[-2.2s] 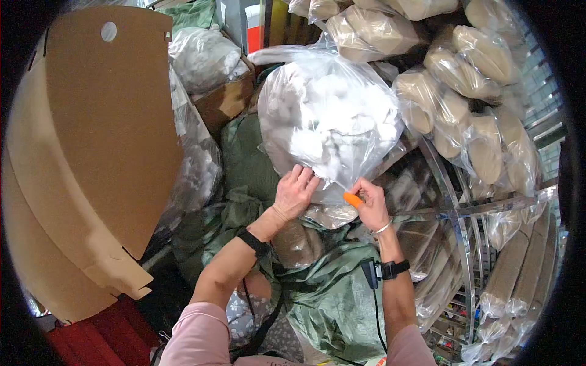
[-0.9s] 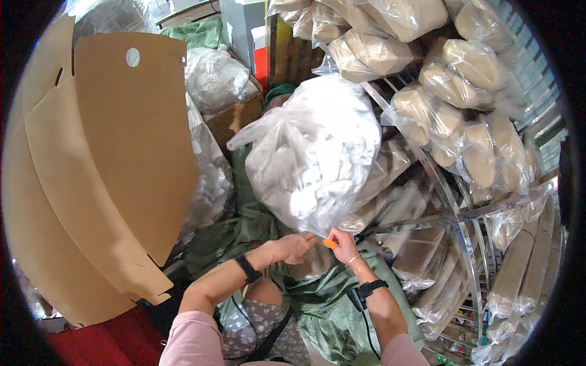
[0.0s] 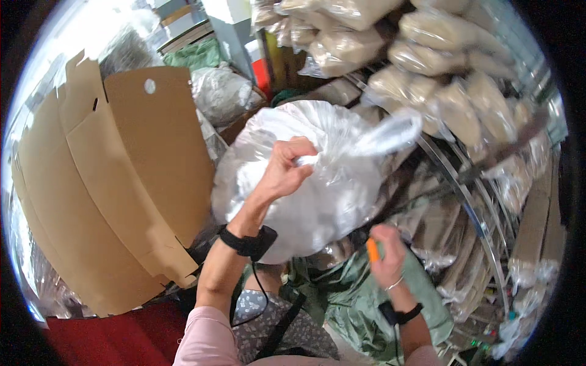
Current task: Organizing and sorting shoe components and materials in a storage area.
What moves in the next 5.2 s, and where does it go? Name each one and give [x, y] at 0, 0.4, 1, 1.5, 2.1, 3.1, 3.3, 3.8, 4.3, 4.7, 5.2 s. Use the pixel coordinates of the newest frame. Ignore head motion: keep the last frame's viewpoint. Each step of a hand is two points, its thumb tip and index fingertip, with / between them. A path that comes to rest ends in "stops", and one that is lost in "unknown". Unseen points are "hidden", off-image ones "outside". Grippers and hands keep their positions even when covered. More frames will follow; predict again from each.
clear plastic bag of crumpled paper: [300, 181] [318, 249] [357, 256] [319, 255] [337, 244] stops
white plastic bag of crumpled paper: [223, 93] [223, 93] [223, 93] [223, 93] [223, 93] [223, 93] [227, 91] [231, 63] [245, 73] [437, 205] [422, 302]
flattened brown cardboard sheets: [114, 188] [114, 188] [114, 188] [114, 188] [114, 188] [114, 188] [114, 188] [114, 188] [114, 188] [114, 188] [155, 262]
left hand: [308, 170]/[312, 162] [329, 235]/[349, 236] [342, 227]/[350, 222] [290, 198]/[287, 202] [268, 208]/[264, 204] [223, 107]/[226, 117] [229, 107]/[230, 115] [254, 54]/[254, 67] [275, 34]/[286, 60] [507, 265]/[500, 275] [249, 262]/[245, 229]
right hand: [370, 242]/[375, 233] [380, 255]/[383, 251] [442, 317]/[444, 312] [408, 299]/[411, 296] [402, 299]/[405, 287] [443, 168]/[453, 155] [436, 161]/[446, 149] [440, 174]/[451, 163] [390, 186]/[417, 158] [435, 226]/[449, 209] [454, 280]/[454, 287]

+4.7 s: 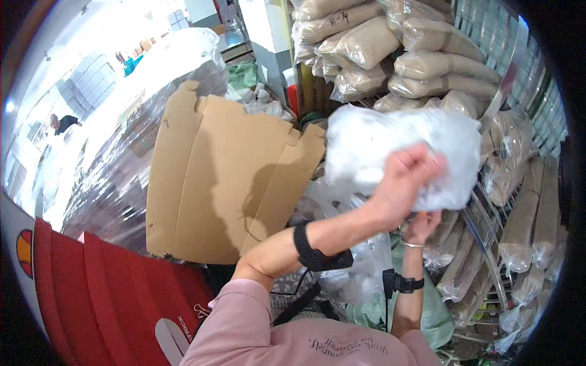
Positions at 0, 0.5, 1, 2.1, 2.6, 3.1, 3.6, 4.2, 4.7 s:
clear plastic bag of crumpled paper: [353, 261] [353, 261] [353, 261] [353, 261] [353, 261] [353, 261] [353, 261] [333, 243] [306, 240]
white plastic bag of crumpled paper: [403, 157] [417, 268] [410, 257] [379, 256] [389, 270] [382, 265] [378, 271] [440, 256] [366, 226]
flattened brown cardboard sheets: [224, 178] [213, 200] [162, 59] [87, 191] stops
left hand: [437, 160]/[438, 170] [284, 208]/[284, 187] [103, 83]/[101, 72] [370, 253]/[383, 249] [390, 234]/[395, 233] [364, 251]/[369, 245] [385, 287]/[390, 283] [304, 194]/[298, 194] [290, 173]/[293, 178]
right hand: [419, 200]/[431, 189] [444, 254]/[445, 261] [446, 259]/[452, 252] [388, 259]/[390, 252] [399, 262]/[405, 250] [416, 269]/[415, 269] [395, 285]/[403, 260] [451, 318]/[449, 312] [413, 245]/[405, 236]

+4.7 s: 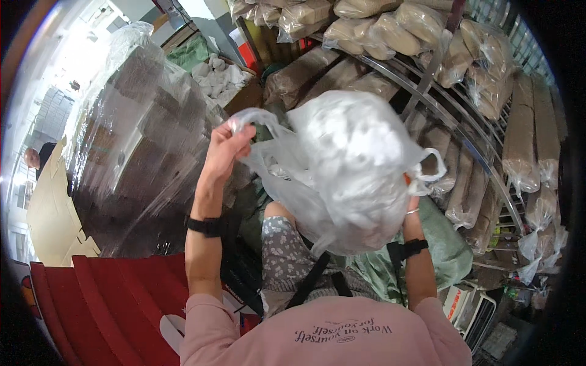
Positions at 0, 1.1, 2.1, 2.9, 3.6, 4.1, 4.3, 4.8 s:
clear plastic bag of crumpled paper: [298, 192] [313, 194] [373, 224] [391, 233] [396, 221] [369, 229] [379, 230] [359, 228]
white plastic bag of crumpled paper: [355, 163] [373, 159] [305, 193] [336, 196] [321, 194] [339, 206] [333, 200] [315, 199]
left hand: [247, 125]/[252, 129] [263, 121]/[249, 93] [246, 161]/[249, 157] [276, 147]/[278, 142] [276, 169]/[277, 165] [304, 199]/[305, 184] [299, 171]/[298, 160] [310, 149]/[313, 140]
right hand: [411, 174]/[401, 166] [433, 167]/[429, 158] [378, 206]/[380, 194] [408, 244]/[407, 235] [410, 218]/[403, 213] [364, 230]/[372, 202] [353, 217]/[355, 191] [351, 211]/[342, 194]

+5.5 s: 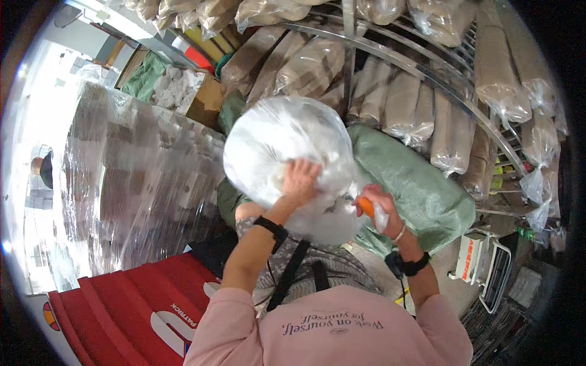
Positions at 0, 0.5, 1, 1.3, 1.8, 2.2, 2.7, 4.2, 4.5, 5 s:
clear plastic bag of crumpled paper: [320, 201] [302, 183] [291, 181] [292, 179] [289, 180] [287, 182] [288, 176] [294, 179] [296, 188] [266, 191]
white plastic bag of crumpled paper: [286, 151] [296, 171] [288, 172] [292, 170] [288, 172] [286, 173] [290, 170] [300, 172] [295, 176] [334, 177]
left hand: [316, 192]/[313, 169] [226, 127]/[233, 117] [273, 179]/[271, 173] [283, 189]/[291, 180] [265, 174]/[264, 163] [269, 172]/[274, 158] [279, 181]/[280, 169] [265, 178]/[272, 170] [228, 176]/[227, 170] [193, 181]/[182, 175]
right hand: [365, 203]/[362, 198] [389, 153]/[381, 153] [322, 186]/[317, 184] [315, 193]/[311, 182] [328, 187]/[329, 180] [310, 184]/[311, 174] [332, 186]/[337, 181] [319, 189]/[324, 182] [360, 176]/[363, 164] [387, 149]/[386, 130]

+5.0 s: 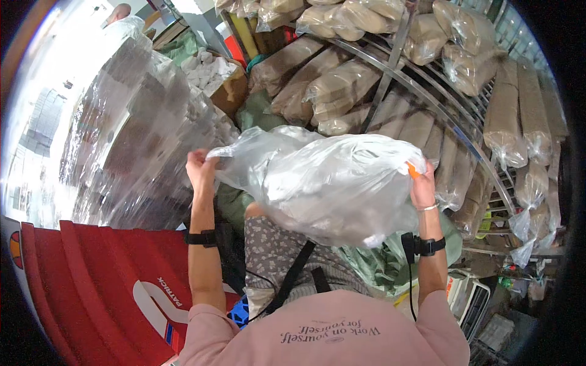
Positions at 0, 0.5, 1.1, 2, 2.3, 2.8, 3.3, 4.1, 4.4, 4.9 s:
clear plastic bag of crumpled paper: [284, 183] [308, 189] [295, 176] [312, 192] [311, 193] [309, 198] [305, 194] [296, 169] [313, 178] [303, 195]
white plastic bag of crumpled paper: [353, 183] [347, 181] [372, 176] [348, 203] [347, 202] [347, 205] [366, 192] [335, 204] [330, 205] [329, 197]
left hand: [216, 155]/[206, 146] [330, 215]/[327, 183] [252, 146]/[260, 150] [244, 168]/[246, 162] [234, 159]/[243, 151] [223, 155]/[230, 152] [223, 160]/[230, 149] [250, 147]/[254, 142] [290, 195]/[282, 167] [255, 155]/[255, 148]
right hand: [404, 167]/[405, 151] [384, 158]/[380, 144] [408, 137]/[401, 128] [419, 218]/[422, 210] [394, 231]/[400, 229] [381, 244]/[390, 237] [412, 222]/[415, 211] [299, 208]/[299, 193] [342, 208]/[347, 193] [356, 216]/[370, 199]

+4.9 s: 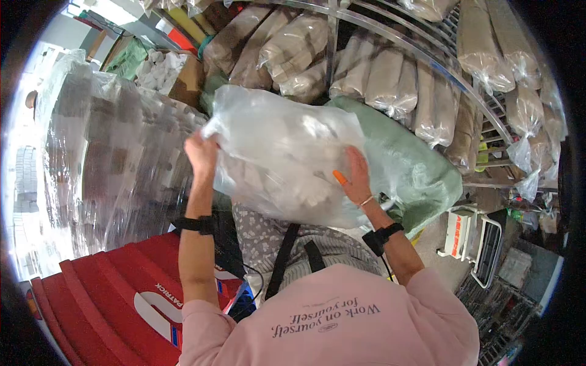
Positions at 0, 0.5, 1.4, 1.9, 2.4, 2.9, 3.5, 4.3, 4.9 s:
clear plastic bag of crumpled paper: [270, 165] [263, 165] [259, 172] [269, 179] [275, 186] [279, 193] [280, 190] [281, 187] [273, 191]
white plastic bag of crumpled paper: [298, 160] [282, 149] [281, 158] [237, 144] [206, 131] [184, 121] [279, 78] [267, 51] [195, 104]
left hand: [209, 140]/[208, 133] [189, 139]/[193, 133] [186, 134]/[187, 129] [159, 132]/[163, 135] [153, 138]/[157, 139] [161, 136]/[164, 139] [160, 133]/[161, 134] [159, 136]/[161, 134] [161, 141]/[164, 146]
right hand: [334, 172]/[344, 151] [343, 135]/[342, 130] [285, 135]/[281, 126] [200, 66]/[204, 58] [163, 16]/[157, 14] outside outside unknown

